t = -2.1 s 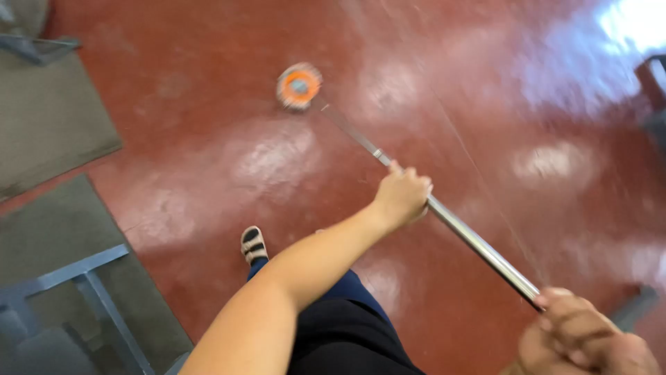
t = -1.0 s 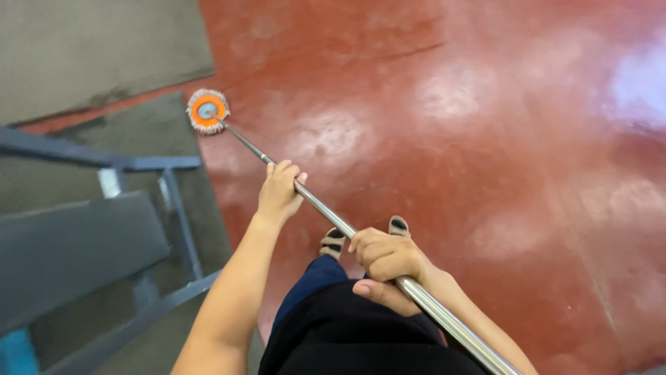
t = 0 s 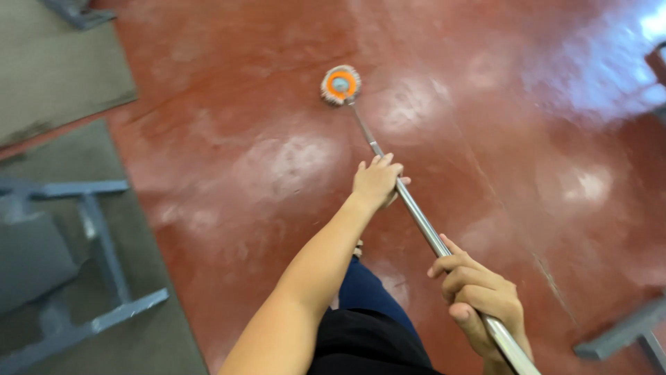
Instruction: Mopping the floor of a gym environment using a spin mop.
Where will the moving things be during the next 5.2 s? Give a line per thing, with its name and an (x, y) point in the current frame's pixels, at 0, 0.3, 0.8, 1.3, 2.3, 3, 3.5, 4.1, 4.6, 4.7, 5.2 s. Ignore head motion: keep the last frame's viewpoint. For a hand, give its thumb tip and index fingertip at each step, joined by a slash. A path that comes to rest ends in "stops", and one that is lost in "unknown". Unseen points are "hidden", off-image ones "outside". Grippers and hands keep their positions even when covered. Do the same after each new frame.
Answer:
spin mop with orange head and metal handle: (377, 149) (211, 251) (237, 282) (496, 233) (243, 332) (491, 292) (519, 334) outside outside outside outside
left hand: (405, 181)/(396, 179) (267, 244)/(258, 248) (281, 262)/(276, 266) (485, 247)/(480, 245) (289, 340)/(279, 340) (513, 320)/(511, 306) (533, 368)/(536, 349) outside outside outside outside
right hand: (454, 310)/(452, 315) outside outside outside outside outside/(536, 357) outside/(554, 374) outside outside outside outside

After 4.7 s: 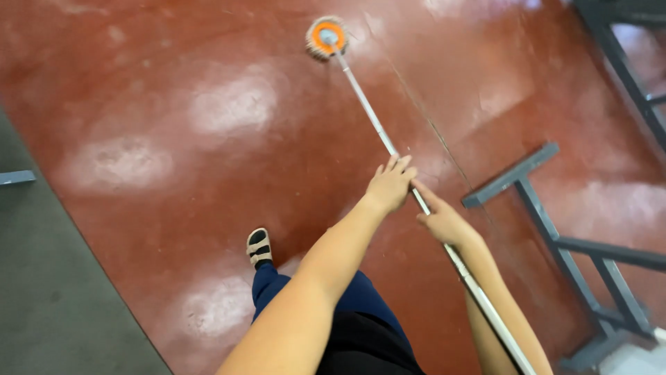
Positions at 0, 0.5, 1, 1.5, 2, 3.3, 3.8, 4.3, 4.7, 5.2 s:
spin mop with orange head and metal handle: (391, 150) (310, 179) (167, 280) (408, 228) (398, 258) (475, 313) (309, 373) outside outside outside
left hand: (407, 186)/(413, 176) (334, 209)/(341, 196) (216, 294)/(211, 286) (422, 261)/(431, 251) (414, 282)/(420, 274) (480, 349)/(487, 338) outside outside outside outside
right hand: (422, 221)/(414, 179) (359, 243)/(336, 203) (244, 320)/(205, 290) (450, 308)/(440, 264) (438, 334)/(417, 287) outside/(506, 369) outside outside outside outside

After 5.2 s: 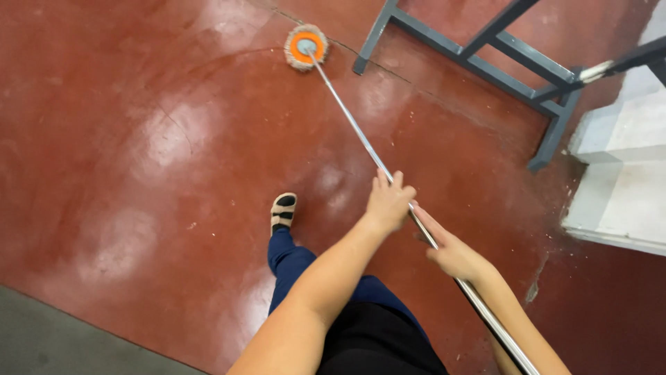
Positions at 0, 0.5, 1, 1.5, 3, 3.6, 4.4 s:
spin mop with orange head and metal handle: (381, 167) (226, 46) (294, 98) (367, 218) (438, 188) (353, 290) (383, 338)
left hand: (413, 204)/(406, 196) (267, 86)/(259, 84) (325, 144)/(323, 138) (393, 256)/(392, 237) (467, 214)/(468, 201) (394, 272)/(383, 268) (413, 316)/(406, 311)
right hand: (437, 258)/(418, 207) (272, 112)/(251, 71) (334, 181)/(320, 135) (432, 313)/(403, 261) (533, 277)/(504, 231) (463, 338)/(423, 316) outside/(454, 361)

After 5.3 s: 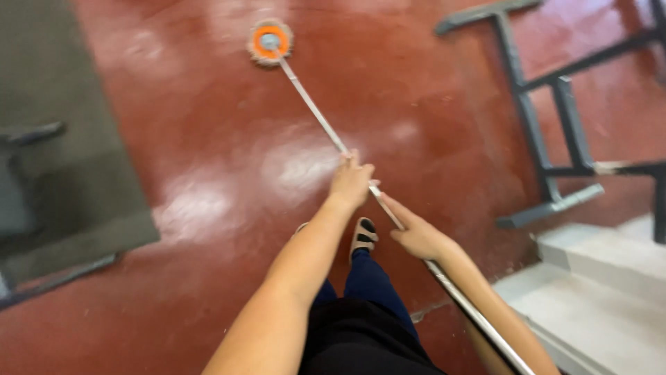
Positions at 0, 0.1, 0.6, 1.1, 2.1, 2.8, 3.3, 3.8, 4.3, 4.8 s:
spin mop with orange head and metal handle: (342, 149) (285, 160) (252, 185) (481, 203) (256, 254) (513, 269) (587, 273) (644, 243) (617, 185) (625, 191)
left hand: (378, 183)/(372, 172) (314, 176)/(305, 162) (300, 203)/(292, 200) (497, 247)/(494, 236) (302, 263)/(295, 255) (515, 314)/(522, 294) (566, 281)/(564, 277) (610, 284)/(586, 269) (562, 217)/(552, 204) (569, 217)/(560, 211)
right hand: (396, 237)/(380, 196) (346, 238)/(327, 200) (331, 255)/(303, 221) (521, 312)/(524, 268) (338, 316)/(303, 288) outside/(541, 336) outside/(647, 363) outside (646, 303)/(626, 303) (633, 299)/(616, 311)

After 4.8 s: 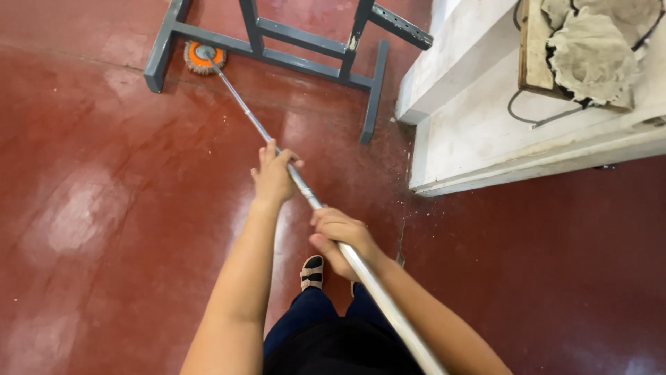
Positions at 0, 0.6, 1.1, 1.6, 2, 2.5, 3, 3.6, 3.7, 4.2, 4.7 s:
spin mop with orange head and metal handle: (267, 139) (440, 200) (346, 167) (391, 197) (504, 285) (519, 319) (425, 278) (418, 234) (415, 216) (448, 257) (398, 276)
left hand: (302, 163)/(297, 163) (472, 231)/(454, 235) (374, 189)/(369, 187) (405, 211)/(394, 212) (487, 296)/(483, 295) (512, 316)/(500, 314) (426, 280)/(428, 275) (450, 260)/(442, 265) (436, 244)/(428, 248) (457, 284)/(448, 280) (403, 270)/(394, 268)
right hand: (311, 237)/(322, 249) (598, 366)/outside (455, 268)/(434, 285) (487, 312)/(468, 318) outside outside outside outside (525, 368)/outside outside outside

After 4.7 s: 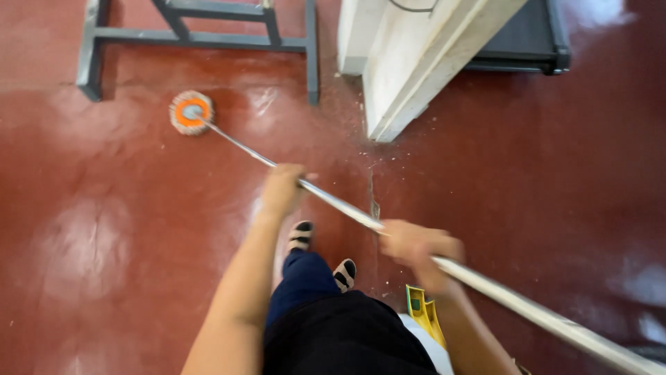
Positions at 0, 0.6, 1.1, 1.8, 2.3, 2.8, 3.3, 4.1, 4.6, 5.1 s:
spin mop with orange head and metal handle: (271, 164) (282, 105) (419, 102) (547, 97) (551, 113) (404, 167) (399, 170) (352, 254) outside (239, 281)
left hand: (313, 180)/(305, 181) (317, 131)/(306, 137) (438, 129)/(430, 120) (543, 130)/(546, 129) (557, 141)/(566, 135) (412, 184)/(414, 173) (403, 190)/(382, 169) (361, 212)/(351, 221) (289, 337)/(287, 342) (275, 222)/(268, 226)
right hand: (405, 250)/(397, 269) (441, 155)/(434, 177) (523, 123)/(532, 130) (663, 146)/outside outside (499, 191)/(487, 195) (438, 186)/(424, 178) (588, 245)/(563, 234) outside/(466, 368) (437, 260)/(448, 242)

